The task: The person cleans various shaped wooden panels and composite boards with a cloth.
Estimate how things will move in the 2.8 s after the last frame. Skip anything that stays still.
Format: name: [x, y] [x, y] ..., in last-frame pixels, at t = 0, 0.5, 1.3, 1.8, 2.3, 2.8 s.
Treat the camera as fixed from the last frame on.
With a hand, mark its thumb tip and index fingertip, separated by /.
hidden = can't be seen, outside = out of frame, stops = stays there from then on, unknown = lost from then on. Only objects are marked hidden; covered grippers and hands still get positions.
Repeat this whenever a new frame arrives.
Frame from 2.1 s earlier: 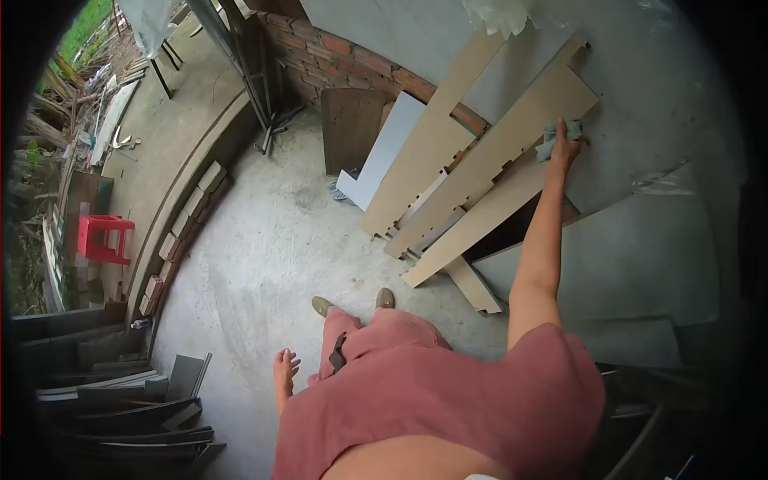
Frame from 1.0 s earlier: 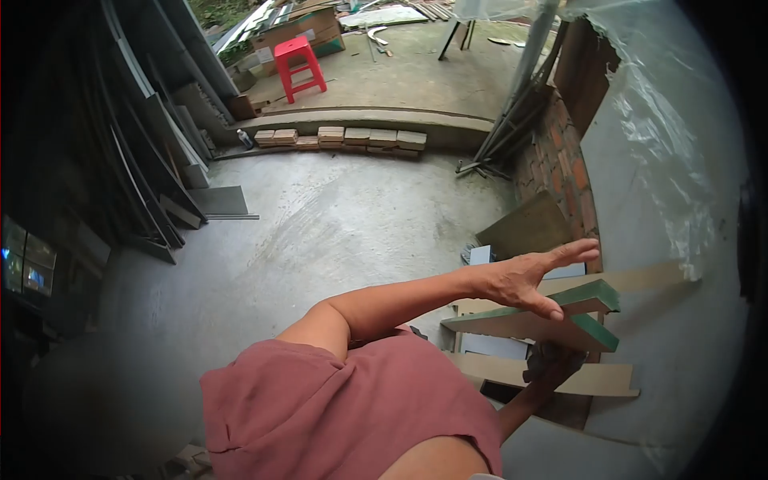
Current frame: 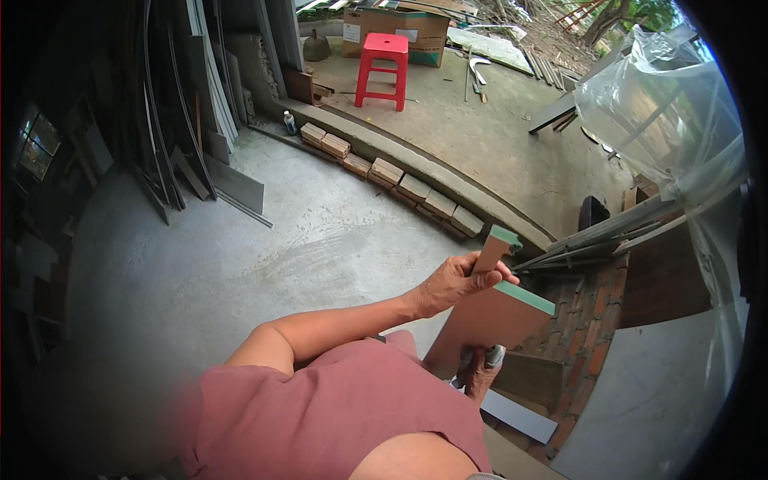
light blue cloth: [482, 359] [502, 45] outside outside [492, 20] [524, 30]
long tapered notched cream panel: [482, 318] [440, 38] [424, 5] outside outside outside
left hand: [500, 277]/[509, 278] outside outside outside outside outside
right hand: [478, 345]/[488, 338] [489, 37]/[491, 38] outside outside [492, 16]/[488, 20] [529, 26]/[522, 31]

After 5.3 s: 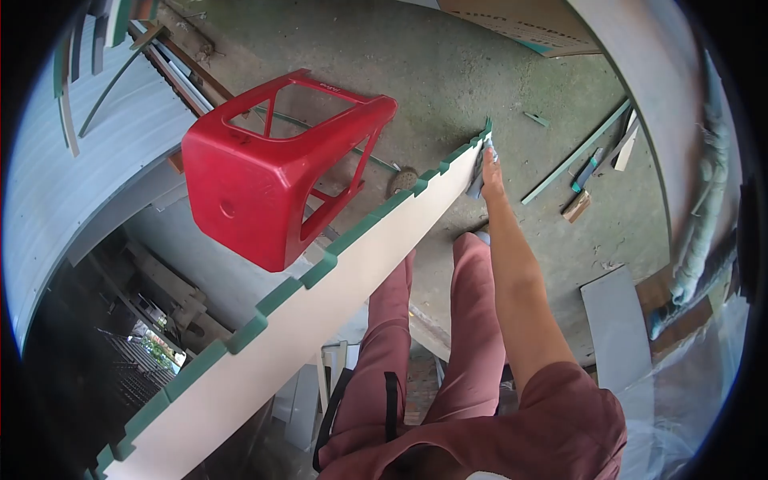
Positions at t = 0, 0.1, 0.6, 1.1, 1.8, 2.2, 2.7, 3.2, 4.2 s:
light blue cloth: [480, 166] [474, 172] [344, 347] hidden hidden outside outside outside outside
long tapered notched cream panel: [318, 306] [291, 322] hidden hidden hidden hidden hidden hidden hidden
right hand: [484, 150]/[486, 155] [484, 154]/[487, 157] [325, 351]/[367, 288] unknown

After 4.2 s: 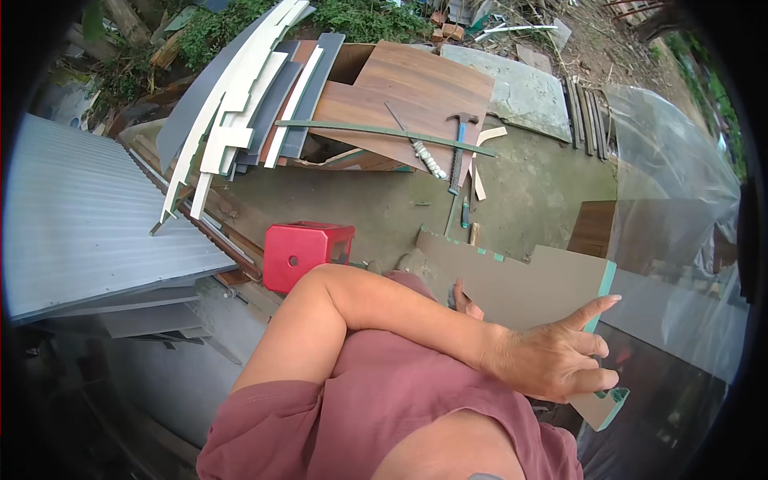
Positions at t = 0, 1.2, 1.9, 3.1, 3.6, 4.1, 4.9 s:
light blue cloth: [455, 298] hidden [493, 157] [465, 241] [447, 207] [325, 31] [503, 101]
long tapered notched cream panel: [522, 282] [494, 71] [465, 66] stops
long thin green-edged strip: [386, 130] [386, 130] [386, 130] [386, 130] [373, 126] [378, 68] [496, 137]
left hand: [591, 369]/[605, 371] [479, 19]/outside [416, 46]/[402, 41] [289, 128]/[293, 142] [294, 109]/[298, 117] [288, 41]/[295, 45] [491, 115]/[494, 99]
right hand: [467, 277]/[480, 263] [499, 116]/[506, 106] [497, 134]/[506, 131] [461, 227]/[469, 227] [445, 185]/[454, 184] [322, 52]/[320, 23] [490, 97]/[501, 78]

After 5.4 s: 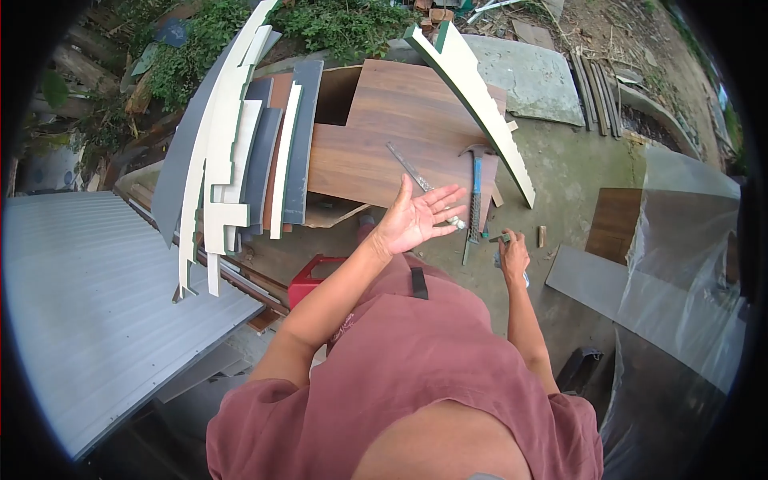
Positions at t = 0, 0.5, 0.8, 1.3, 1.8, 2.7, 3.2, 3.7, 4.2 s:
light blue cloth: [509, 266] [491, 262] [494, 278] hidden hidden [504, 225] [246, 151] [336, 185] [269, 162]
long thin green-edged strip: [498, 239] [483, 236] [465, 244] stops
short narrow cream strip: [284, 158] [284, 158] [284, 158] [284, 158] [285, 157] [250, 162] [287, 146] [258, 182] [240, 164]
left hand: [405, 172]/[458, 187] [370, 180]/[435, 187] [406, 191]/[437, 192] [350, 205]/[355, 212] [262, 226]/[279, 232] [188, 198]/[185, 203] [225, 176]/[216, 163] [175, 182]/[171, 172] [153, 153]/[166, 139]
right hand: [502, 243]/[505, 231] [482, 247]/[483, 229] [486, 264]/[493, 245] [492, 307]/[499, 296] [511, 295]/[520, 289] [509, 196]/[518, 185] [262, 156]/[258, 117] [331, 168]/[328, 155] [278, 172]/[270, 152]

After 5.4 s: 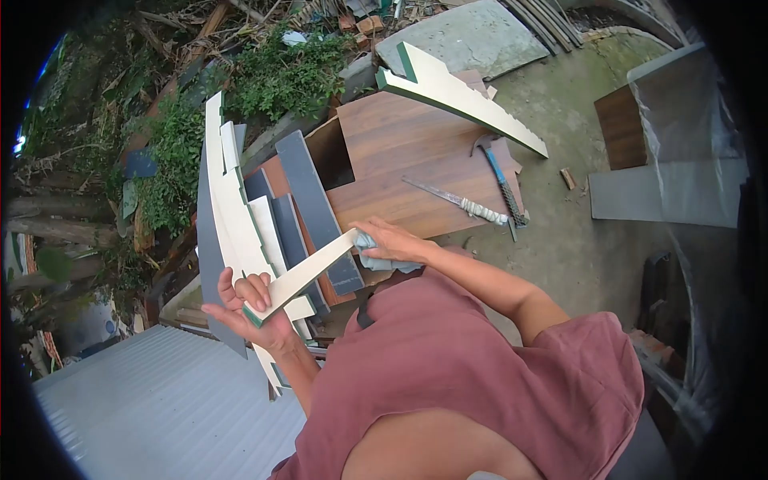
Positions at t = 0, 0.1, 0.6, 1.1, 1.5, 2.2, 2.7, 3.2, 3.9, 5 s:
light blue cloth: [378, 253] [351, 252] [600, 242] [581, 196] [553, 189] [534, 194] [518, 202] [539, 217] [557, 229] [403, 248]
short narrow cream strip: [310, 270] [319, 263] [604, 207] [565, 172] [548, 163] [508, 176] [508, 176] [515, 163] hidden hidden
T-shaped cream panel with cutouts: [245, 234] [245, 234] [245, 234] [245, 234] [245, 234] [245, 234] [245, 234] [245, 234] [245, 234] [265, 268]
left hand: [204, 311]/[229, 265] [213, 293]/[251, 244] [479, 186]/[476, 162] [495, 184]/[490, 186] [484, 201]/[479, 204] [473, 212]/[470, 215] [481, 213]/[474, 215] [484, 207]/[476, 208] [356, 303]/[352, 304] [286, 344]/[297, 336]
right hand: [369, 255]/[355, 226] [354, 269]/[334, 233] [590, 220]/[597, 191] [571, 179]/[571, 163] [552, 171]/[553, 158] [513, 179]/[505, 172] [498, 183]/[497, 179] [521, 200]/[520, 196] [554, 202]/[563, 196] [386, 222]/[390, 213]

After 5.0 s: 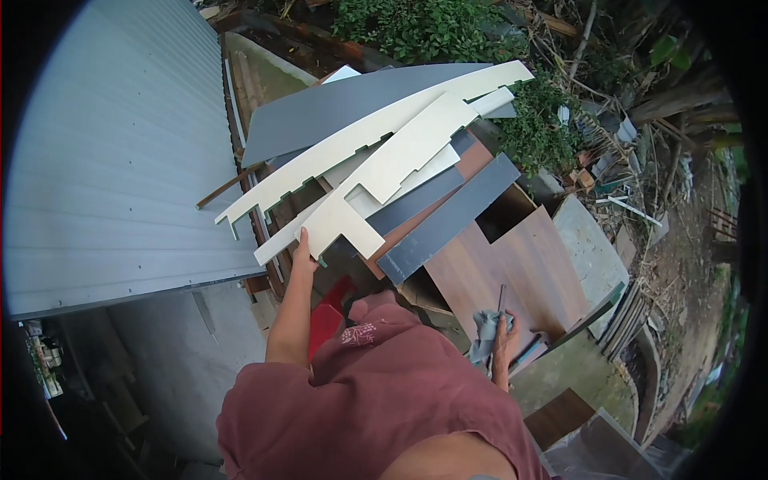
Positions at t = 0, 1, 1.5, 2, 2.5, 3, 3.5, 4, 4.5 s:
light blue cloth: [484, 336] [388, 286] [381, 337] [481, 354] [511, 237] [504, 278] [534, 305] [502, 294] [518, 276]
T-shaped cream panel with cutouts: [378, 174] [410, 170] [471, 231] [476, 221] [493, 235] [500, 231] [501, 233] [493, 237] [494, 252]
left hand: [303, 228]/[313, 233] [286, 221]/[295, 212] [401, 199]/[397, 191] [473, 190]/[464, 190] [507, 206]/[502, 207] [522, 215]/[511, 210] [530, 230]/[517, 215] [513, 244]/[500, 225] [511, 284]/[495, 255]
right hand: [504, 318]/[507, 314] [393, 247]/[379, 251] [401, 312]/[378, 301] [505, 327]/[489, 311] [525, 228]/[542, 207] [498, 290]/[522, 267] [531, 307]/[549, 294] [515, 289]/[522, 282] [527, 275]/[530, 270]

